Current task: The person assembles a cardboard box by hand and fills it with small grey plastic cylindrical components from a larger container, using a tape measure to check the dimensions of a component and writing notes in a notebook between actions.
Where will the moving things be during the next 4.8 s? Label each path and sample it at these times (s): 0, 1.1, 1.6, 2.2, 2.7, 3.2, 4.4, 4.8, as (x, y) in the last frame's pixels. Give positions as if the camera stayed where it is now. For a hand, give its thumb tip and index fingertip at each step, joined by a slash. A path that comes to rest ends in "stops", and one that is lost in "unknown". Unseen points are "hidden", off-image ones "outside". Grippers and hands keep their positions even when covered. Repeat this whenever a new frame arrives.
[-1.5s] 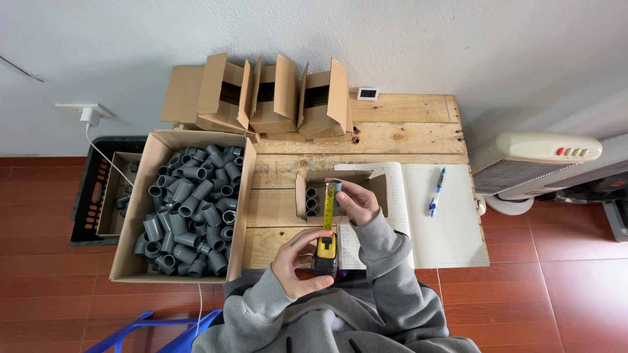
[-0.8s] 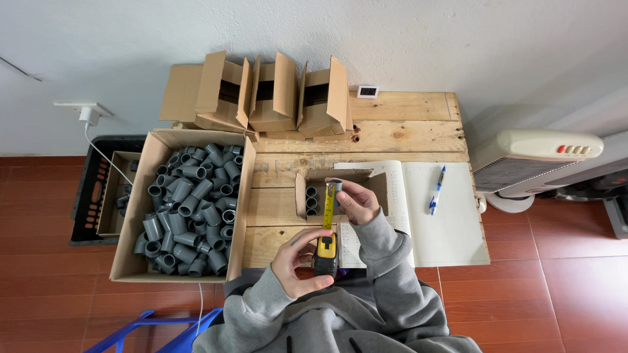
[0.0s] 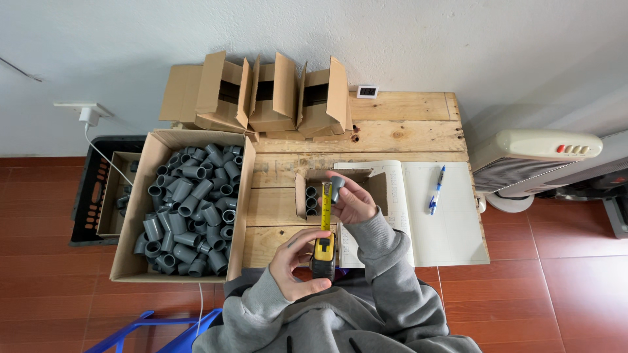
yellow and black tape measure: (324, 257) (327, 258) (327, 258) (316, 247) (323, 253) (324, 253) (292, 233) (279, 227)
left hand: (331, 283)/(329, 236) (334, 285)/(333, 238) (334, 284)/(333, 238) (326, 273)/(317, 227) (331, 279)/(326, 233) (331, 279)/(326, 234) (311, 245)/(287, 213) (296, 234)/(274, 212)
right hand: (343, 191)/(329, 174) (345, 189)/(326, 180) (344, 189)/(326, 179) (341, 193)/(339, 173) (333, 197)/(337, 179) (334, 197)/(339, 178) (344, 188)/(345, 173) (332, 194)/(335, 177)

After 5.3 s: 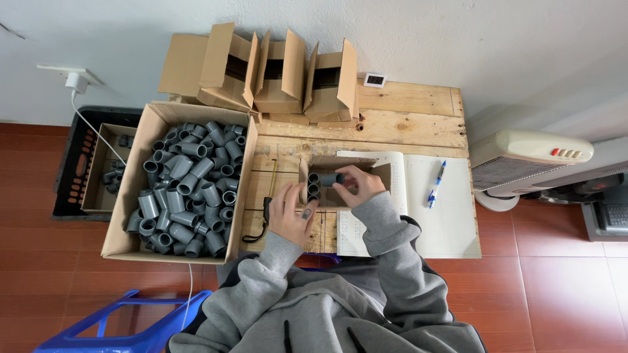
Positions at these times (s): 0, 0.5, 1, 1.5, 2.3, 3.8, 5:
blue and white pen: (437, 183) (437, 183) (437, 183) (446, 178) (441, 167) (440, 187) (438, 185)
grey plastic pipe coupling: (332, 179) (327, 202) stops
left hand: (314, 211)/(314, 202) (318, 211)/(314, 210) (325, 215)/(318, 208) (322, 208)/(320, 209) (322, 208)/(321, 208) (322, 210)/(321, 205) (289, 221)/(277, 208)
right hand: (337, 187)/(338, 174) (329, 205)/(329, 199) (417, 168)/(416, 160) (444, 165)/(442, 155) (412, 163)/(415, 165) (446, 171)/(437, 159) (215, 192)/(220, 178)

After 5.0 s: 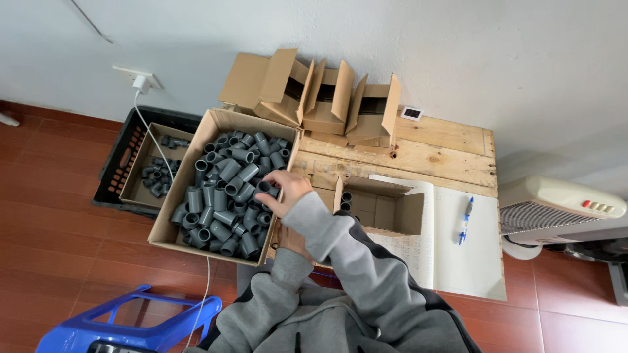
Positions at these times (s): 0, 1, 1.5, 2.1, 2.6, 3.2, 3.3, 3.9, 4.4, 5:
yellow and black tape measure: hidden (324, 218) (384, 258) (387, 263) (387, 260) (378, 252) (375, 250) (373, 256) (374, 257) (378, 259)
grey plastic pipe coupling: (268, 188) (394, 193) (386, 195) (386, 199) (387, 197) (384, 192) (383, 193) (373, 195) stops
left hand: (318, 235)/(309, 220) (339, 230)/(321, 199) (387, 285)/(387, 242) (390, 288)/(389, 245) (390, 287)/(388, 245) (379, 280)/(381, 238) (376, 278)/(378, 236) (375, 281)/(376, 240) (377, 283)/(377, 241) (378, 286)/(381, 244)
right hand: (260, 196)/(266, 184) (386, 199)/(397, 184) (389, 203)/(392, 187) (390, 206)/(392, 190) (391, 207)/(392, 190) (385, 198)/(382, 182) (388, 196)/(380, 182) (378, 199)/(369, 185) (380, 200)/(372, 186) (383, 204)/(374, 190)

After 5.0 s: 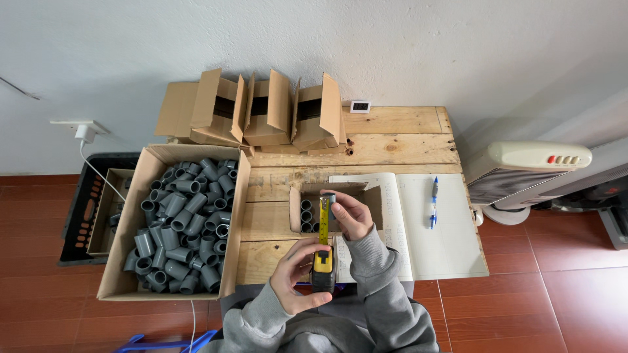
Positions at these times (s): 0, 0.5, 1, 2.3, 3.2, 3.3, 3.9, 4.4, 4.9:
yellow and black tape measure: (323, 269) (324, 276) (330, 279) (328, 277) (327, 277) (327, 277) (282, 252) (270, 243) (263, 242)
grey plastic pipe coupling: (328, 200) (336, 204) (334, 207) (338, 205) (338, 207) (337, 207) (349, 202) (331, 204) (323, 212)
left hand: (330, 296)/(329, 250) (332, 305)/(332, 255) (337, 308)/(337, 260) (336, 307)/(336, 258) (336, 306)/(335, 258) (336, 306)/(335, 258) (302, 263)/(280, 235) (289, 250)/(267, 218) (306, 241)/(309, 234)
right hand: (334, 205)/(324, 193) (345, 202)/(329, 191) (346, 203)/(325, 199) (338, 215)/(340, 195) (336, 216)/(340, 196) (336, 216)/(340, 196) (354, 207)/(351, 194) (335, 209)/(334, 195) (319, 216)/(326, 207)

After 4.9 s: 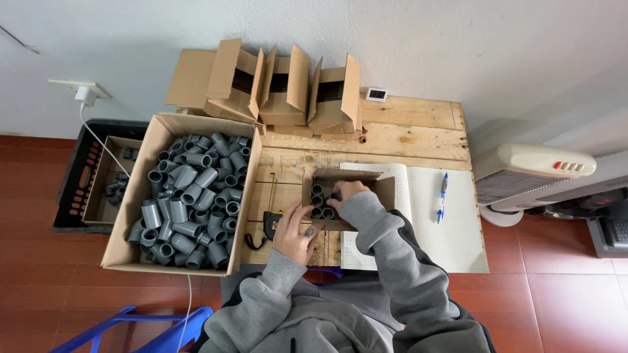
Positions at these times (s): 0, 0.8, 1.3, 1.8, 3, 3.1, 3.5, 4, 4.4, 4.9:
blue and white pen: (443, 197) (445, 185) (451, 186) (465, 174) (441, 195) (437, 197) stops
grey plastic pipe coupling: hidden hidden hidden hidden hidden hidden hidden hidden (202, 181) (230, 179)
left hand: (319, 225)/(323, 219) (320, 227)/(325, 216) (318, 224)/(324, 215) (318, 221)/(324, 214) (318, 222)/(323, 214) (318, 223)/(323, 214) (317, 223)/(324, 212) (301, 230)/(301, 227) (287, 237)/(285, 232) (288, 235)/(286, 222)
right hand: (329, 201)/(336, 193) (432, 177)/(436, 176) (446, 183)/(445, 178) (445, 169)/(440, 165) (443, 187)/(436, 176) (447, 192)/(436, 181) (455, 191)/(441, 180) (319, 179)/(310, 175) (206, 203)/(192, 191) (235, 185)/(235, 166)

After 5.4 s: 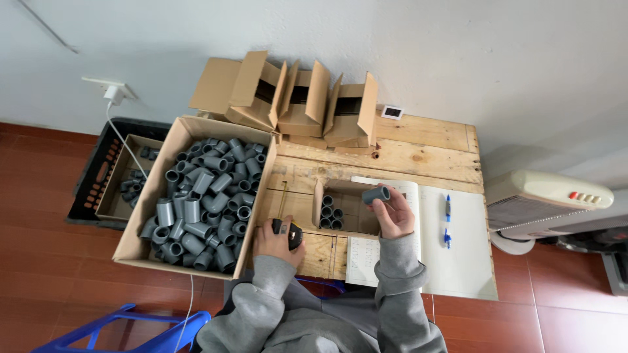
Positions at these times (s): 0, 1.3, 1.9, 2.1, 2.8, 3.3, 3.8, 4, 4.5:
yellow and black tape measure: (289, 233) (348, 270) stops
grey plastic pipe coupling: (376, 195) (360, 207) stops
left hand: (303, 245)/(289, 217) (350, 297)/(351, 254) stops
right hand: (375, 202)/(381, 187) (361, 213)/(363, 197) (361, 214)/(364, 197) (361, 214)/(364, 198) (358, 214)/(351, 198) stops

